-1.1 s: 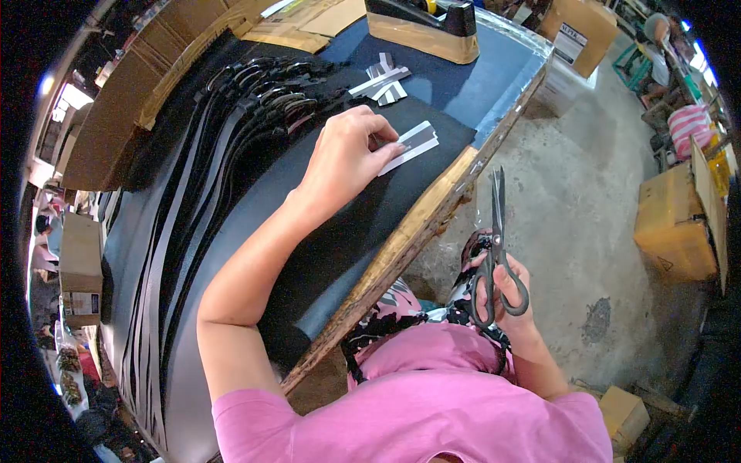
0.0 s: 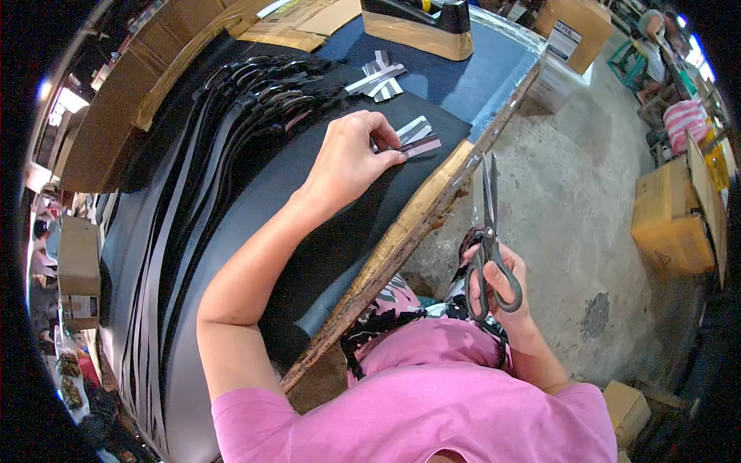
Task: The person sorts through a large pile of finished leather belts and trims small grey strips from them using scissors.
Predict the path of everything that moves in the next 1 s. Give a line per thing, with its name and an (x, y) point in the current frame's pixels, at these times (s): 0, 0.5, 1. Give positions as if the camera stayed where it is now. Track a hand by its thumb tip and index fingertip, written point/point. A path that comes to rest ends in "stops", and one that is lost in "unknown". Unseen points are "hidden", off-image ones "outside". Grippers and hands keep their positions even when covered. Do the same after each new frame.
small grey strip: (419, 148) (414, 165) (438, 177)
left hand: (400, 156)/(391, 143) (409, 170)/(392, 158) (411, 186)/(405, 172)

